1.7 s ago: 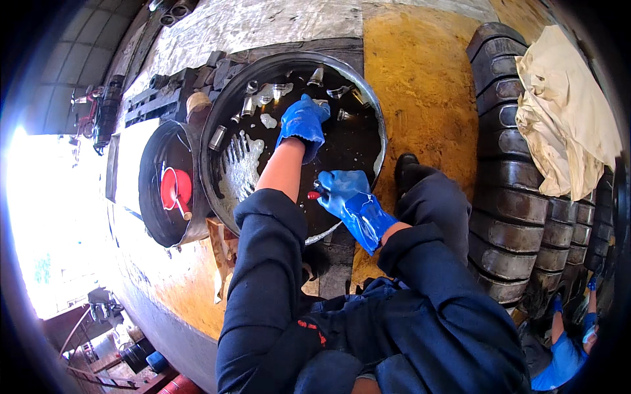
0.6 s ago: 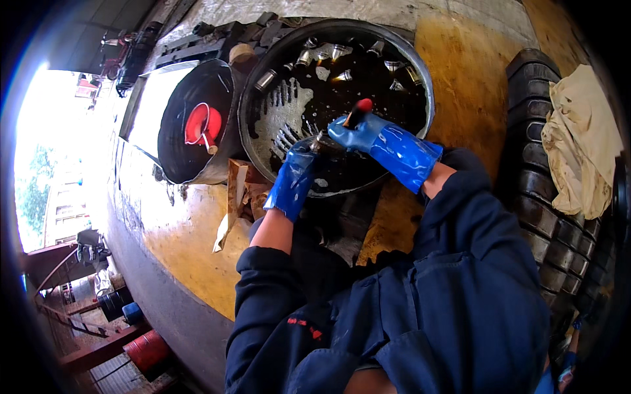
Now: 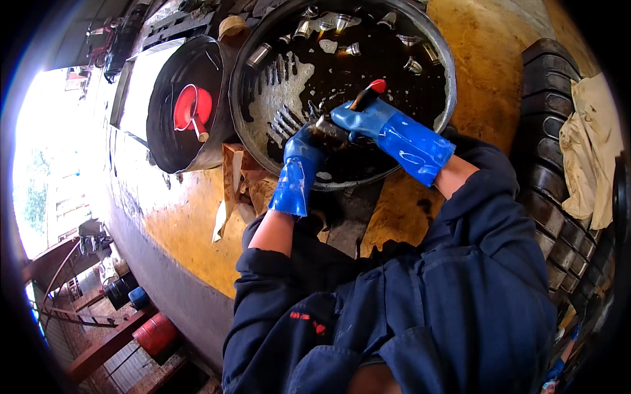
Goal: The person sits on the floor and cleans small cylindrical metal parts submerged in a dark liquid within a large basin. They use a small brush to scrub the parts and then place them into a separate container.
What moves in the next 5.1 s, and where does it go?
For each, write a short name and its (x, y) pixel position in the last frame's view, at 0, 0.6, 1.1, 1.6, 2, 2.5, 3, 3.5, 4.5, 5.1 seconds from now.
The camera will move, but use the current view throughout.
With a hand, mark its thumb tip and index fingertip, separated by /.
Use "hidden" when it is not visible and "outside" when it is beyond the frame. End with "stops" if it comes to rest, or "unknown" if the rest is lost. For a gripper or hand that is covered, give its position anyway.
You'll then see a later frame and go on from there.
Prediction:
paintbrush with red-tipped handle: (353, 108) (362, 115) (378, 110) (378, 116) (359, 108) (358, 111) (365, 109) (369, 114) (355, 101) (361, 93)
cylindrical steel sleeve: (327, 134) (331, 144) (351, 130) (348, 137) (322, 133) (331, 139) (337, 143) (335, 141) (317, 135) (345, 125)
left hand: (326, 147)/(323, 126) (329, 147)/(323, 122) (341, 135)/(341, 116) (344, 145)/(340, 142) (329, 144)/(332, 138) (319, 148)/(320, 136) (336, 144)/(332, 126) (332, 156)/(333, 151) (307, 143)/(309, 130) (337, 131)/(333, 110)
right hand: (340, 112)/(348, 125) (349, 124)/(357, 127) (347, 116)/(350, 121) (355, 120)/(357, 126) (357, 113)/(364, 118) (340, 116)/(348, 122) (355, 113)/(366, 120) (361, 119)/(367, 124) (346, 104)/(354, 110) (351, 93)/(361, 110)

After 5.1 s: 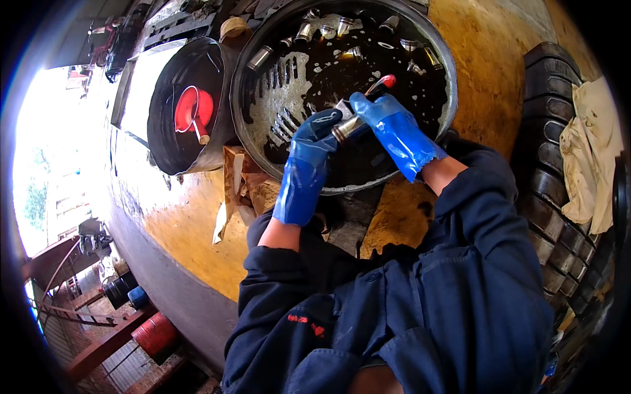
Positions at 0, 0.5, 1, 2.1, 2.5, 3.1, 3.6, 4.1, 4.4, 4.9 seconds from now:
paintbrush with red-tipped handle: (365, 97) (367, 99) (359, 93) (367, 113) (378, 109) (361, 109) (350, 132) (370, 106) (355, 114) (376, 105)
cylindrical steel sleeve: (348, 128) (323, 127) (309, 132) (319, 133) (304, 124) (312, 124) (313, 133) (313, 138) (317, 139) (342, 142)
left hand: (339, 134)/(336, 113) (302, 119)/(326, 121) (293, 120)/(312, 127) (302, 119)/(315, 120) (287, 122)/(294, 113) (297, 127)/(300, 106) (299, 127)/(308, 128) (301, 131)/(315, 136) (304, 126)/(316, 135) (356, 148)/(343, 132)
right hand: (354, 96)/(364, 113) (356, 100)/(363, 105) (346, 101)/(347, 100) (352, 110)/(357, 119) (367, 107)/(382, 117) (352, 100)/(351, 108) (347, 130)/(334, 117) (362, 114)/(362, 110) (348, 119)/(347, 116) (363, 112)/(371, 116)

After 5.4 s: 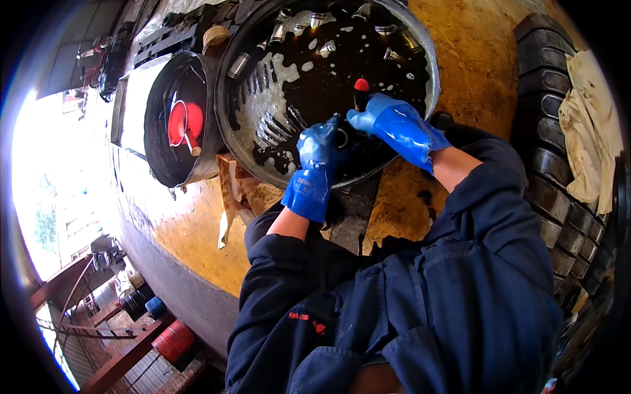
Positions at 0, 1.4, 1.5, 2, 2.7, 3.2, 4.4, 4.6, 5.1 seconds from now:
paintbrush with red-tipped handle: (359, 104) (326, 100) (334, 94) (347, 97) (349, 102) (347, 103) (353, 98) (348, 97) (337, 106)
cylindrical steel sleeve: (337, 138) (294, 144) (303, 138) (304, 137) (309, 131) (298, 131) (309, 145) (310, 151) (314, 144)
left hand: (355, 143)/(342, 118) (308, 142)/(305, 129) (316, 145)/(310, 128) (320, 151)/(319, 136) (304, 142)/(299, 131) (299, 137)/(293, 125) (323, 168)/(326, 157) (317, 172)/(324, 163) (323, 161)/(328, 152)
right hand: (350, 115)/(363, 117) (309, 111)/(312, 110) (317, 102)/(328, 105) (340, 107)/(339, 104) (333, 107)/(347, 112) (336, 92)/(341, 100) (347, 107)/(346, 101) (333, 104)/(331, 98) (319, 117)/(322, 117)

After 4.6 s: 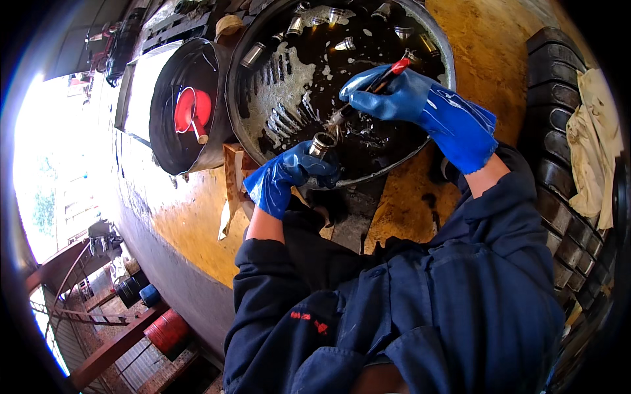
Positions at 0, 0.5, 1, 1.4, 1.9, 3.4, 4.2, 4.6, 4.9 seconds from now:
paintbrush with red-tipped handle: (365, 95) (352, 103) (367, 99) (354, 95) (370, 107) (410, 101) (416, 96) (424, 90) (424, 91)
cylindrical steel sleeve: (320, 147) (325, 139) (310, 124) (308, 123) (327, 129) (288, 100) (290, 102) (299, 94) (301, 95)
left hand: (326, 168)/(333, 160) (334, 157)/(338, 148) (309, 134)/(303, 117) (312, 133)/(303, 114) (337, 147)/(322, 132) (306, 104)/(296, 86) (313, 111)/(299, 95) (317, 106)/(303, 89) (318, 108)/(304, 92)
right hand: (350, 100)/(347, 94) (334, 113)/(336, 112) (355, 96)/(369, 107) (338, 89)/(351, 101) (366, 109)/(373, 108) (397, 104)/(401, 101) (400, 95)/(407, 92) (411, 94)/(416, 91) (410, 94)/(415, 92)

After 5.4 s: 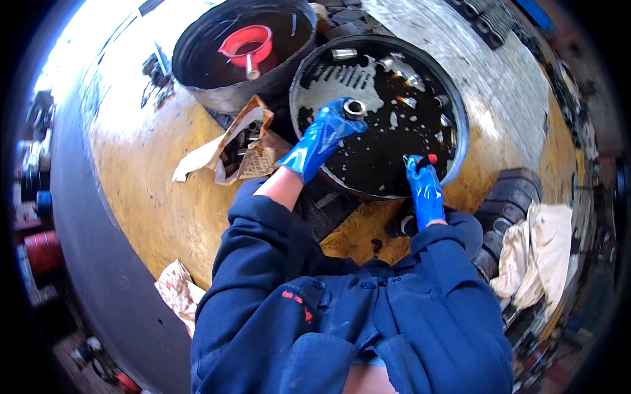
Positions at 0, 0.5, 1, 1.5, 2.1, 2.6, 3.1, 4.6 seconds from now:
paintbrush with red-tipped handle: (420, 163) (416, 163) (415, 163) (417, 164) (416, 162) (409, 159) (405, 164) (414, 142)
cylindrical steel sleeve: (353, 109) (342, 103) (334, 93) (331, 89) (247, 115) hidden hidden hidden
cylindrical steel sleeve: (344, 54) (344, 54) (344, 54) (344, 54) (344, 54) (344, 54) (344, 54) (368, 144)
left hand: (364, 125)/(362, 109) (354, 117)/(355, 101) (351, 106)/(350, 91) (346, 101)/(346, 87) (251, 108)/(244, 97) (240, 91)/(241, 89) (324, 61)/(324, 61) (357, 149)/(362, 146)
right hand: (412, 160)/(413, 160) (409, 160)/(410, 163) (408, 159)/(409, 162) (409, 159)/(409, 162) (409, 158)/(408, 159) (404, 157)/(403, 158) (403, 159)/(405, 163) (410, 134)/(401, 140)

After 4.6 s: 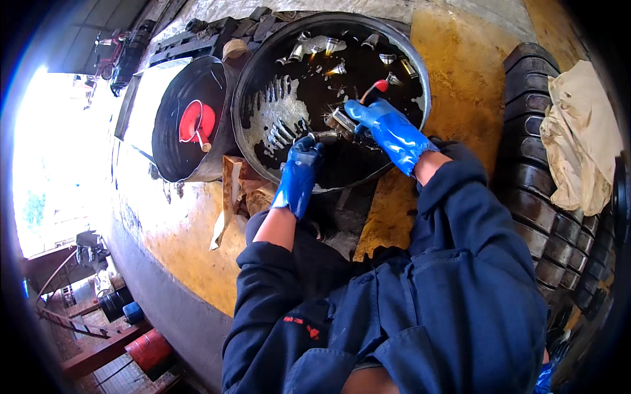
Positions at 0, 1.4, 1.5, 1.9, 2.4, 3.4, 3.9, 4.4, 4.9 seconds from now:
paintbrush with red-tipped handle: (356, 107) (351, 119) (358, 118) (355, 125) (351, 111) (351, 124) (347, 130) (353, 131) (352, 103)
cylindrical steel sleeve: (324, 137) (334, 149) (334, 151) (333, 155) (334, 155) (333, 152) (325, 162) (333, 165) (299, 137)
left hand: (323, 146)/(327, 139) (332, 156)/(329, 155) (332, 158)/(327, 153) (331, 163)/(328, 160) (329, 149)/(327, 152) (328, 149)/(322, 159) (323, 169)/(319, 163) (328, 163)/(324, 165) (283, 134)/(292, 136)
right hand: (342, 105)/(345, 114) (338, 123)/(349, 128) (345, 121)/(357, 127) (342, 127)/(354, 133) (344, 110)/(348, 121) (343, 129)/(354, 132) (337, 132)/(344, 136) (344, 132)/(354, 142) (339, 106)/(344, 112)

